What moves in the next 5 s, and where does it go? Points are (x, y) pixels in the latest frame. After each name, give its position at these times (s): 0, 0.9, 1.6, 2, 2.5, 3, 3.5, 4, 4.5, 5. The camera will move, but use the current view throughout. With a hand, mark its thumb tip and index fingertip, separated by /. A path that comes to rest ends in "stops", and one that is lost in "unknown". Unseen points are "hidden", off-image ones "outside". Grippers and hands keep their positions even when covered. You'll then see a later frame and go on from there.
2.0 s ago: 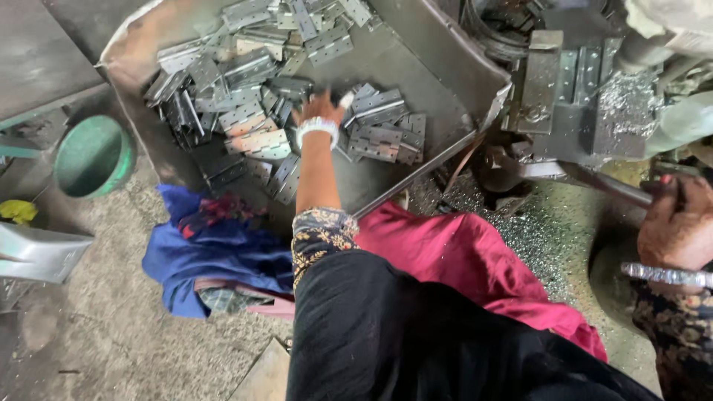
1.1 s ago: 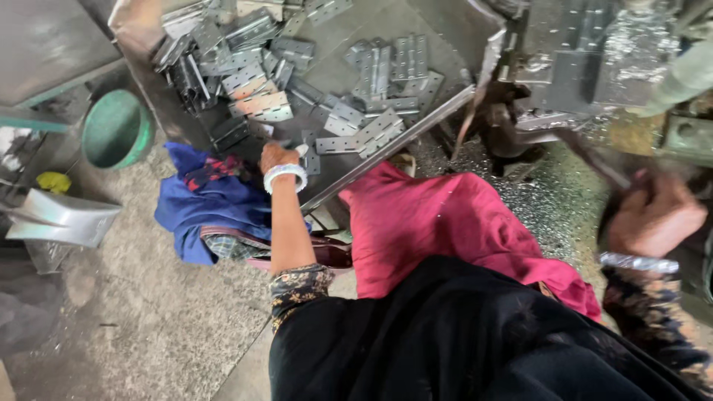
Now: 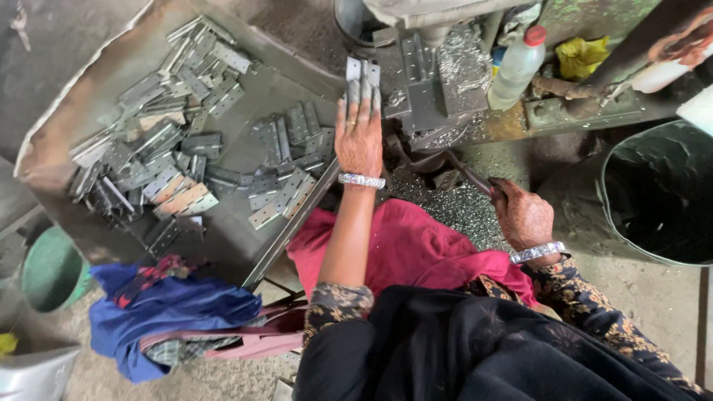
bent metal press lever: (462, 169) (467, 171) (467, 178) (468, 178) (470, 170) (460, 153) (468, 160) (468, 182) (469, 181) (469, 173)
steel hinge: (362, 80) (428, 104) (412, 95) (414, 86) (410, 71) (419, 84) (428, 97) (426, 93) (418, 80) (414, 70)
left hand: (367, 116)/(378, 82) (442, 134)/(436, 111) (434, 114)/(424, 102) (432, 109)/(425, 90) (425, 101)/(422, 83) (424, 141)/(424, 120) (446, 114)/(433, 117) (442, 114)/(431, 109) (434, 105)/(428, 96) (427, 104)/(422, 85)
right hand: (492, 191)/(492, 180) (479, 191)/(485, 177) (480, 198)/(500, 196) (482, 198)/(500, 200) (479, 196)/(500, 195) (474, 151)/(498, 116) (465, 167)/(487, 153) (471, 204)/(492, 203) (476, 200)/(494, 199) (481, 199)/(496, 197)

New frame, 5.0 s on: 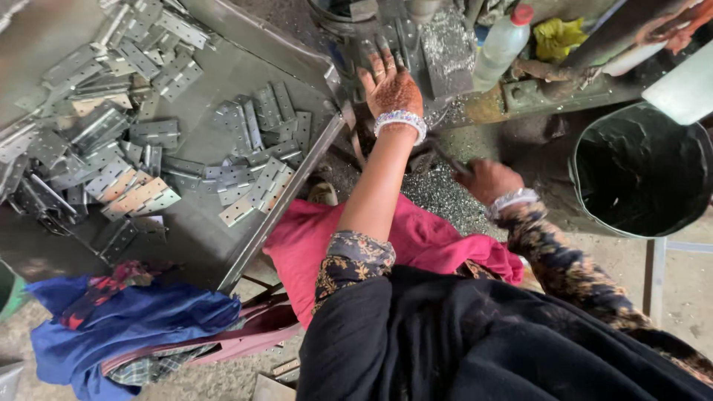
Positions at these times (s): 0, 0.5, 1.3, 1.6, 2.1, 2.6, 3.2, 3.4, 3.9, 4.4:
bent metal press lever: (446, 156) (451, 162) (445, 147) (438, 139) (453, 153) (448, 150) (442, 148) (447, 168) (445, 164) (446, 152)
steel hinge: hidden hidden hidden (242, 170) (268, 156) (387, 120) (390, 83) (393, 73) (389, 64) (383, 44)
left hand: (403, 84)/(397, 63) (409, 65)/(403, 56) (294, 167)/(278, 146) (279, 175)/(256, 145) (289, 162)/(271, 155) (389, 130)/(383, 101) (424, 96)/(404, 87) (416, 96)/(403, 94) (410, 85)/(408, 67) (405, 76)/(400, 60)
right hand: (457, 182)/(472, 179) (458, 181)/(475, 176) (471, 154)/(482, 141) (464, 146)/(478, 143) (353, 180)/(345, 147) (418, 136)/(424, 116) (454, 168)/(471, 158) (450, 191)/(466, 189) (453, 185)/(469, 182) (458, 180)/(475, 182)

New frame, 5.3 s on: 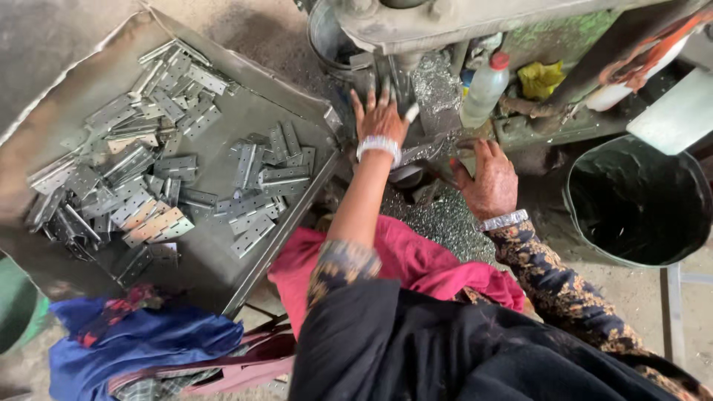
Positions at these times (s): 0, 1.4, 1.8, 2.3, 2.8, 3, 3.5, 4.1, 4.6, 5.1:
bent metal press lever: (437, 170) (444, 182) (450, 186) (449, 195) (444, 173) (435, 163) (454, 155) (444, 183) (444, 193) (445, 189)
steel hinge: (384, 87) (390, 106) (384, 93) (389, 81) (389, 85) (389, 85) hidden hidden hidden hidden
steel hinge: (248, 167) (248, 167) (248, 167) (248, 167) (246, 165) (247, 153) (360, 206) (404, 126) (391, 120) (389, 113)
left hand: (417, 107)/(393, 90) (410, 124)/(405, 118) (401, 125)/(401, 130) (401, 117)/(399, 99) (279, 162)/(264, 162) (254, 160)/(255, 158) (371, 213)/(356, 210) (424, 152)/(419, 132) (409, 130)/(404, 126) (409, 131)/(404, 127)
right hand: (451, 160)/(468, 141) (457, 203)/(475, 203) (456, 205)/(475, 206) (455, 211)/(470, 207) (462, 166)/(472, 153) (443, 150)/(453, 133) (376, 221)/(369, 214) (454, 198)/(468, 183) (447, 207)/(465, 204) (453, 206)/(471, 206)

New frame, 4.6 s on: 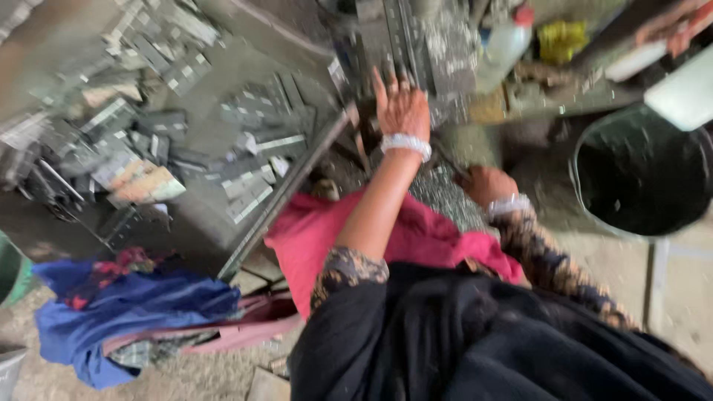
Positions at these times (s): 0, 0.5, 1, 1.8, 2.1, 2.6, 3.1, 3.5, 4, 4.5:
bent metal press lever: (448, 159) (448, 156) (450, 150) (442, 140) (448, 136) (450, 136) (439, 133) (445, 163) (449, 161) (450, 151)
steel hinge: (401, 76) (399, 69) (393, 47) (401, 75) (388, 32) (425, 78) (407, 82) (404, 68) (400, 53) (396, 37)
left hand: (416, 89)/(411, 86) (416, 92)/(410, 87) (411, 78)/(405, 71) (427, 101)/(403, 74) (422, 57)/(397, 42) (423, 97)/(428, 78) (412, 109)/(409, 103) (418, 92)/(408, 87) (413, 85)/(410, 79) (411, 75)/(408, 62)
right hand: (450, 175)/(468, 172) (455, 174)/(473, 174) (457, 172)/(474, 174) (461, 143)/(481, 119) (459, 115)/(482, 101) (462, 120)/(477, 111) (444, 135)/(466, 114) (450, 185)/(465, 182) (452, 178)/(469, 176) (457, 175)/(473, 176)

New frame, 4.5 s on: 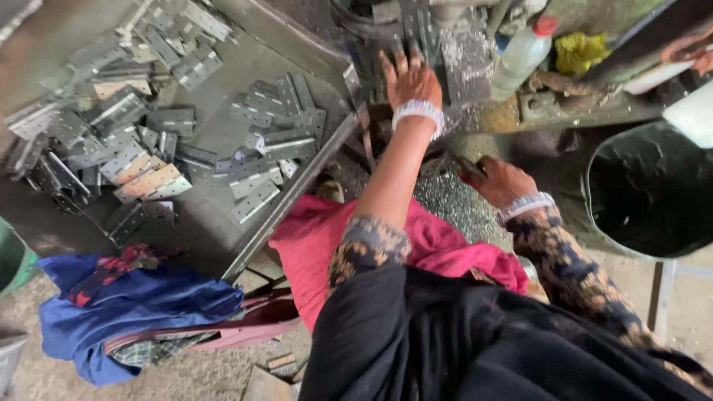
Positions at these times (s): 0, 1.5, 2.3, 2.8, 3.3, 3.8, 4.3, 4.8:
bent metal press lever: (460, 159) (451, 125) (455, 171) (463, 162) (459, 172) (461, 153) (457, 151) (462, 164)
steel hinge: (294, 94) (410, 84) (411, 76) (406, 50) (410, 39) (415, 105) (425, 96) (420, 76)
left hand: (424, 81)/(422, 67) (407, 113)/(414, 98) (437, 98)/(420, 81) (431, 81)/(423, 71) (423, 68)/(419, 56) (422, 121)/(431, 105) (441, 118)/(421, 98) (444, 99)/(426, 83)
right hand: (466, 183)/(481, 185) (463, 125)/(485, 105) (460, 191)/(476, 190) (467, 186)/(486, 186) (463, 189)/(483, 191) (478, 134)/(502, 115) (454, 163)/(485, 152) (468, 183)/(485, 185)

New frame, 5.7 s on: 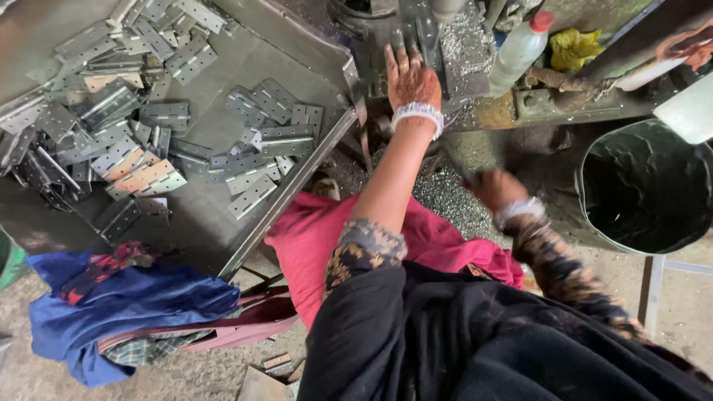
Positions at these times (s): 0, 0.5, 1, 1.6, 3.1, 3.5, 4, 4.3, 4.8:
bent metal press lever: (455, 163) (459, 168) (454, 160) (452, 161) (457, 157) (457, 157) (458, 154) (452, 148) (454, 167)
steel hinge: (286, 139) (286, 139) (286, 135) (414, 76) (401, 46) (406, 53) (420, 59) (415, 81) (413, 69)
left hand: (422, 78)/(418, 64) (428, 69)/(425, 53) (288, 146)/(289, 117) (426, 87)/(421, 62) (418, 77)/(415, 65) (424, 86)/(417, 70) (448, 78)/(442, 88) (434, 106)/(419, 90) (434, 92)/(422, 85)
right hand: (463, 180)/(480, 187) (461, 187)/(477, 188) (462, 191)/(479, 190) (458, 183)/(476, 181) (462, 182)/(481, 181) (459, 176)/(481, 170) (456, 168)/(474, 156) (450, 169)/(476, 159) (459, 183)/(479, 185)

